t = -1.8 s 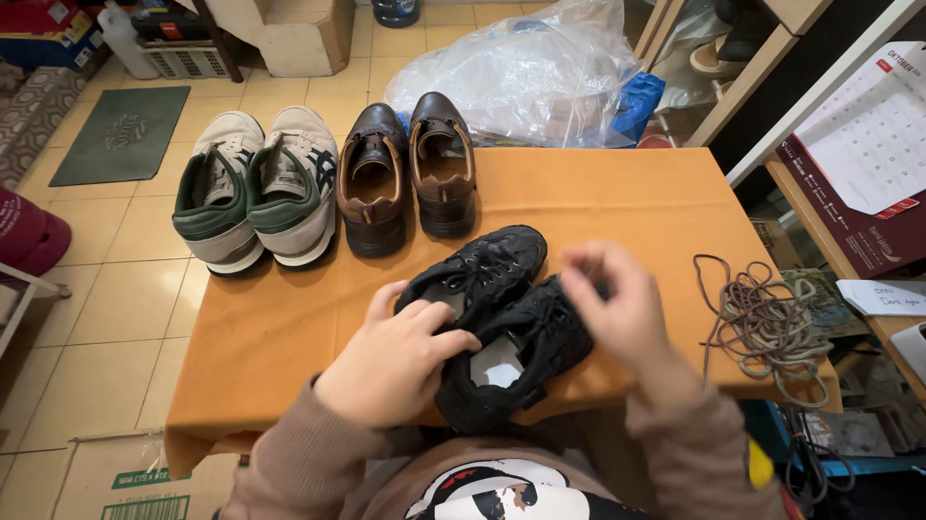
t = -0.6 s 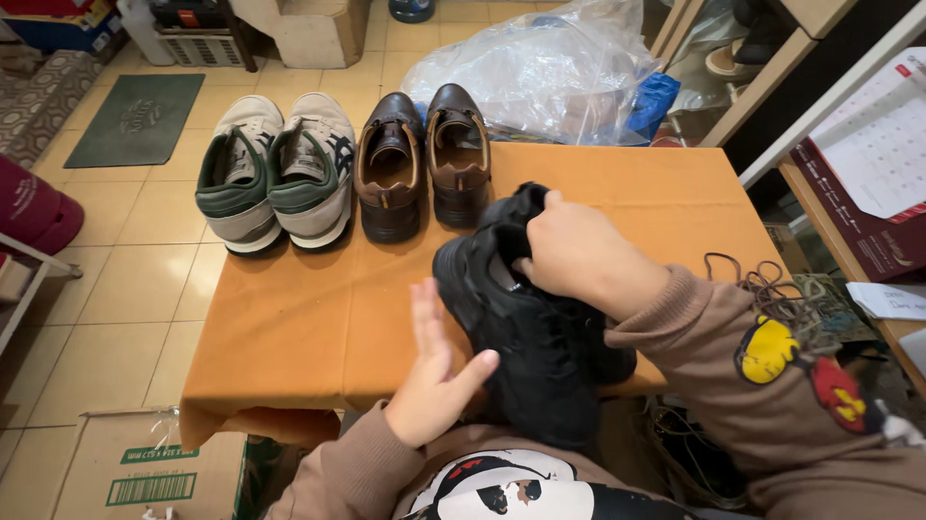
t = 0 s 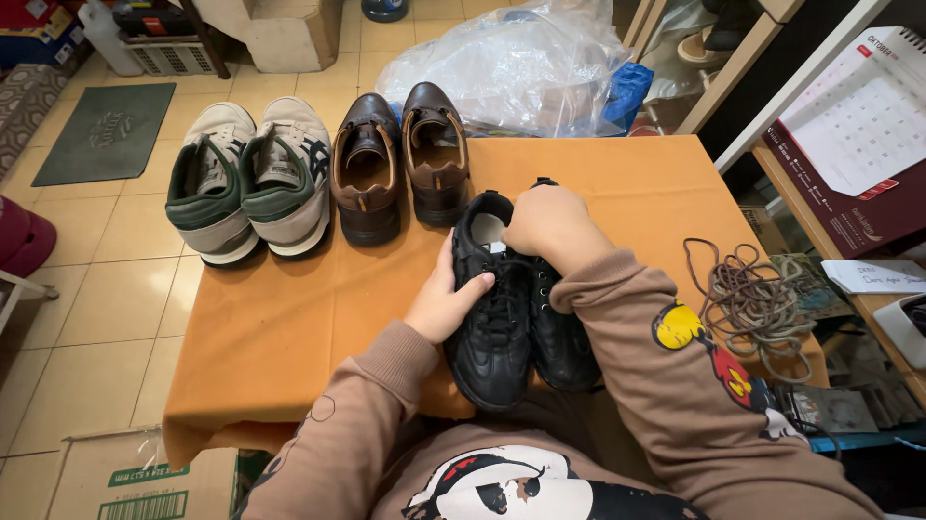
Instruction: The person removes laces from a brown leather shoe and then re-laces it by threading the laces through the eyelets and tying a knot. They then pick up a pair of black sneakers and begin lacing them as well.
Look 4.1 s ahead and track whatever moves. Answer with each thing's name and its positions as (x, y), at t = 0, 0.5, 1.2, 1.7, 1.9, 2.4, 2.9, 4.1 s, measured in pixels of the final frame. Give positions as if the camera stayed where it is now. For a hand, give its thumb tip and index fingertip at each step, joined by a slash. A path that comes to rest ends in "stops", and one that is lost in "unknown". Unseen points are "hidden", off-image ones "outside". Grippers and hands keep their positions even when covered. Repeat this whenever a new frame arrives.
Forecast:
black shoelace: (496, 299) (499, 296) (488, 286) stops
left hand: (488, 279)/(457, 225) (479, 292)/(470, 234) (484, 280)/(466, 250) (478, 267)/(478, 257) (461, 271)/(468, 270) (438, 239)/(441, 214) (471, 265)/(485, 243) (483, 275)/(475, 233)
right hand: (513, 234)/(532, 226) (543, 253)/(546, 224) (510, 239)/(506, 235) (521, 222)/(503, 213) (509, 276)/(494, 253) (544, 205)/(549, 179) (507, 266)/(502, 263) (559, 235)/(557, 226)

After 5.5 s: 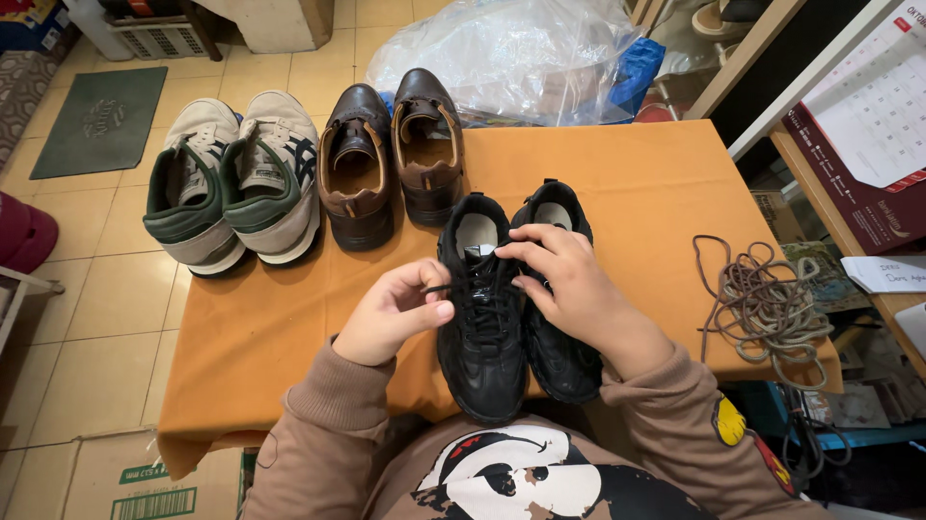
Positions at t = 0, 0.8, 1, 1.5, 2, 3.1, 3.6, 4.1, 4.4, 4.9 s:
black shoelace: (477, 299) (451, 292) (447, 290) (486, 298) (485, 298) (492, 305) (510, 300) (526, 296) (499, 297) (487, 305)
left hand: (453, 308)/(434, 304) (358, 265)/(381, 255) (375, 266)/(366, 275) (465, 303)/(469, 280) (453, 304)/(460, 287) (459, 303)/(466, 289) (461, 303)/(467, 291) (472, 310)/(471, 290) (469, 310)/(473, 306) (454, 310)/(455, 308)
right hand: (518, 284)/(502, 253) (523, 282)/(507, 257) (521, 282)/(503, 253) (503, 308)/(496, 289) (514, 295)/(504, 294) (518, 317)/(519, 318) (593, 287)/(585, 304) (616, 244)/(648, 207) (519, 315)/(517, 296) (505, 318)/(501, 314)

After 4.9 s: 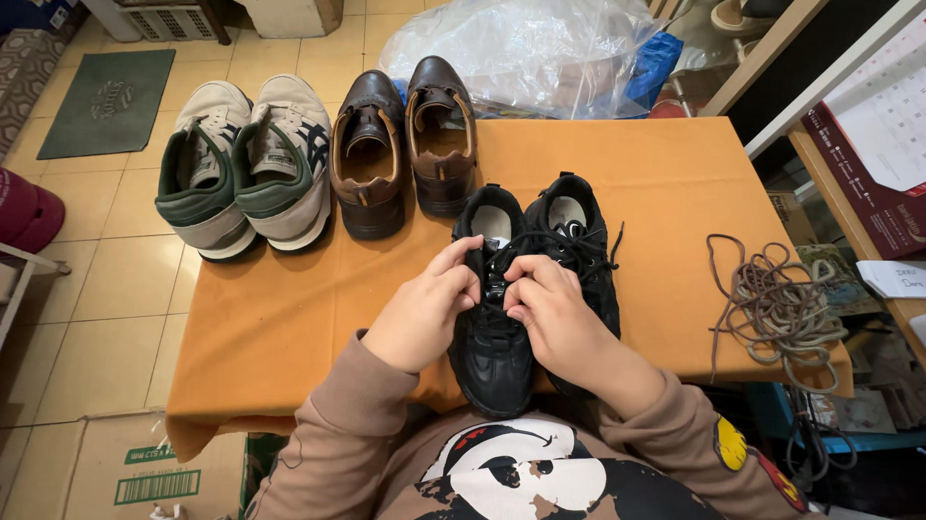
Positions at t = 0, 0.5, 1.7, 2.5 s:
left hand: (463, 301)/(465, 299) (483, 321)/(471, 300) (449, 291)/(443, 297) (403, 291)/(426, 311)
right hand: (515, 311)/(511, 308) (515, 303)/(509, 276) (538, 277)/(525, 274) (569, 276)/(528, 276)

